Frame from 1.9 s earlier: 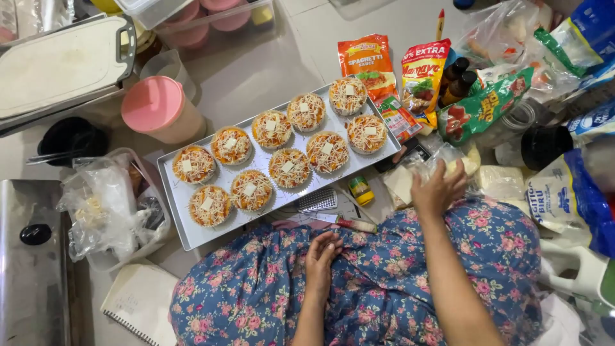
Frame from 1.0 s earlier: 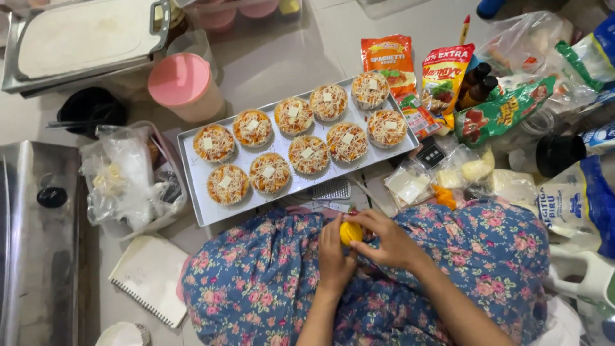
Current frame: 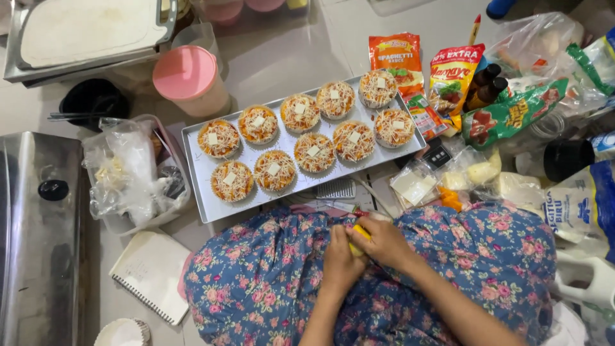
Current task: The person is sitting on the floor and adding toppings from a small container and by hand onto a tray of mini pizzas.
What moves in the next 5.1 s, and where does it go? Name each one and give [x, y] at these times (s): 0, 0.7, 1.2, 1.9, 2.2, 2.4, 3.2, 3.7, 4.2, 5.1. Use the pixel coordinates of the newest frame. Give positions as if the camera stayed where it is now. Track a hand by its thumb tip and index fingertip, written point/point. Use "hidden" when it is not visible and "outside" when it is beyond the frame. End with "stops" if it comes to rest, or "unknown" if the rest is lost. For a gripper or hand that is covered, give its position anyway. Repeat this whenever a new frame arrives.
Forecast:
small spice jar with yellow-green label: [356, 244] [346, 237] [343, 235] [345, 218] [369, 138] [358, 131] [354, 123] [361, 124] [342, 206] [357, 128]
yellow jar lid: [361, 232] [382, 193] [373, 186] stops
round foil jar seal: hidden [349, 234] [351, 231] [350, 224] hidden hidden hidden hidden [343, 213] [347, 177]
left hand: [363, 248]/[348, 231] [366, 244]/[349, 216] [356, 240]/[343, 217] [358, 235]/[329, 213] [347, 236]/[326, 208] [345, 234]/[327, 206] [345, 228]/[330, 203] [345, 229]/[335, 206] [338, 221]/[332, 202] [337, 226]/[331, 209]
right hand: [350, 232]/[360, 236] [380, 202]/[374, 184] [353, 241]/[348, 216] [356, 236]/[356, 201] [368, 156]/[382, 124] [369, 148]/[360, 120] [361, 131]/[357, 113] [359, 141]/[372, 113] [351, 219]/[350, 195] [363, 141]/[360, 116]

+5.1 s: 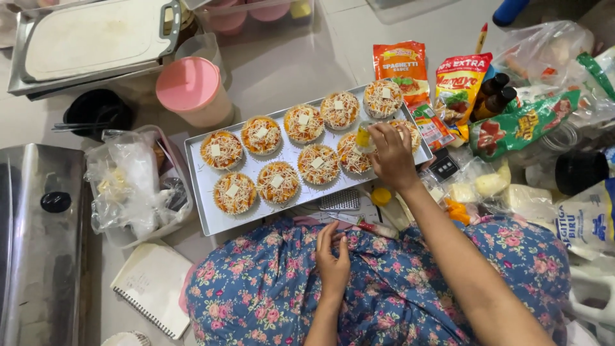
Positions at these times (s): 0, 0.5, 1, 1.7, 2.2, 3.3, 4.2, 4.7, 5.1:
small spice jar with yellow-green label: [364, 138] [360, 168] [355, 237] [353, 256] [353, 260] [361, 258] [378, 208] [417, 120] [413, 117]
round foil jar seal: [355, 189] [357, 170] [355, 242] [352, 259] [351, 263] [362, 257] [380, 214] hidden hidden
left hand: [345, 239]/[339, 221] [344, 238]/[339, 221] [348, 251]/[347, 229] [345, 268]/[348, 253] [343, 266]/[346, 255] [354, 269]/[357, 252] [347, 248]/[344, 229] [349, 246]/[349, 229] [349, 242]/[350, 226]
right hand: [370, 151]/[368, 126] [366, 175]/[365, 159] [359, 251]/[357, 222] [355, 267]/[348, 251] [355, 267]/[347, 254] [361, 261]/[359, 239] [388, 224]/[379, 191] [419, 140]/[426, 104] [419, 132]/[420, 101]

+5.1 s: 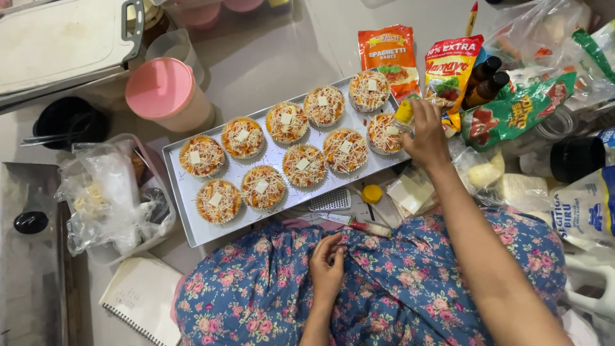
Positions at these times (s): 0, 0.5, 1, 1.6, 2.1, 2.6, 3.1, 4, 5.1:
small spice jar with yellow-green label: [405, 114] [406, 113] [375, 177] [356, 258] [347, 256] [339, 261] [337, 260] [339, 252] [345, 252]
round foil jar seal: hidden hidden [377, 183] [359, 259] [350, 257] [341, 265] [339, 261] [351, 251] [358, 243]
left hand: [341, 251]/[342, 235] [342, 250]/[343, 235] [354, 256]/[347, 227] [364, 275]/[357, 255] [361, 264]/[349, 255] [362, 267]/[340, 255] [363, 268]/[337, 256] [363, 264]/[340, 251] [351, 275]/[346, 258]
right hand: [411, 130]/[411, 98] [411, 131]/[412, 98] [385, 194]/[380, 159] [364, 276]/[353, 260] [358, 276]/[345, 253] [351, 296]/[340, 250] [343, 300]/[337, 250] [365, 264]/[357, 266] [356, 262]/[357, 267]

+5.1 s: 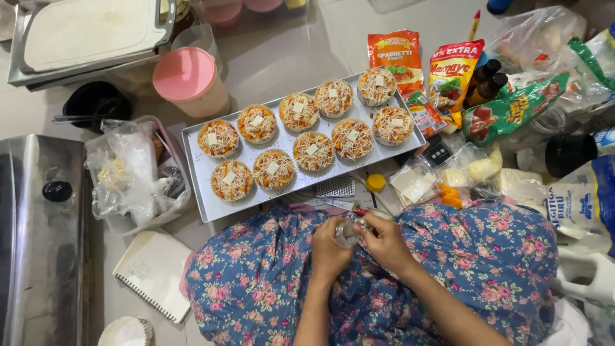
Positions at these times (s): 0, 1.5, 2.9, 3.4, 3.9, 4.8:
small spice jar with yellow-green label: [346, 233] [346, 231] [365, 191] stops
round foil jar seal: [358, 225] [389, 195] stops
left hand: [351, 243]/[347, 225] [318, 205]/[335, 178] [311, 187]/[333, 159] [319, 171]/[336, 147] [324, 164]/[341, 143] [309, 165]/[333, 139]
right hand: [356, 229]/[357, 233] [342, 250]/[345, 214] [346, 211]/[347, 207] [403, 129]/[408, 126] [398, 123]/[401, 121] [343, 180]/[342, 173]

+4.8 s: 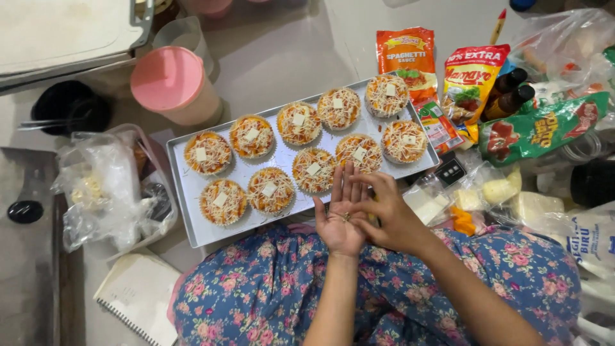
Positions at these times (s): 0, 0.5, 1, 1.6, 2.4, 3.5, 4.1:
left hand: [311, 199]/[339, 167] [286, 211]/[311, 178] [240, 228]/[261, 193] [228, 238]/[247, 202] [217, 241]/[234, 205] [190, 243]/[219, 200] [185, 245]/[204, 204]
right hand: [352, 221]/[350, 212] [325, 226]/[322, 222] [318, 171]/[320, 168] [313, 171]/[315, 168] [312, 170]/[311, 167] [236, 248]/[228, 245] [266, 197]/[268, 193]

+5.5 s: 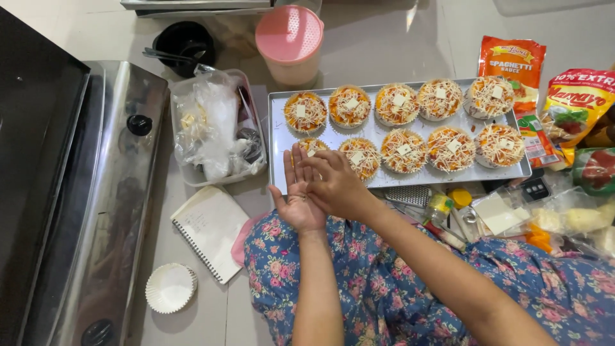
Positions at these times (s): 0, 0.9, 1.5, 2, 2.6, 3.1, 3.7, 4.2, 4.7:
left hand: [267, 188]/[285, 153] [251, 167]/[265, 137] [252, 169]/[268, 137] [254, 169]/[271, 136] [261, 165]/[280, 134] [251, 142]/[266, 114] [251, 140]/[265, 112] [252, 142]/[266, 113] [258, 145]/[274, 116]
right hand: [305, 190]/[310, 189] [316, 153]/[315, 150] [317, 155]/[317, 152] [297, 171]/[297, 163] [298, 173]/[301, 169] [309, 113]/[312, 108] [310, 111]/[307, 108] [304, 113]/[307, 112] [320, 113]/[318, 119]

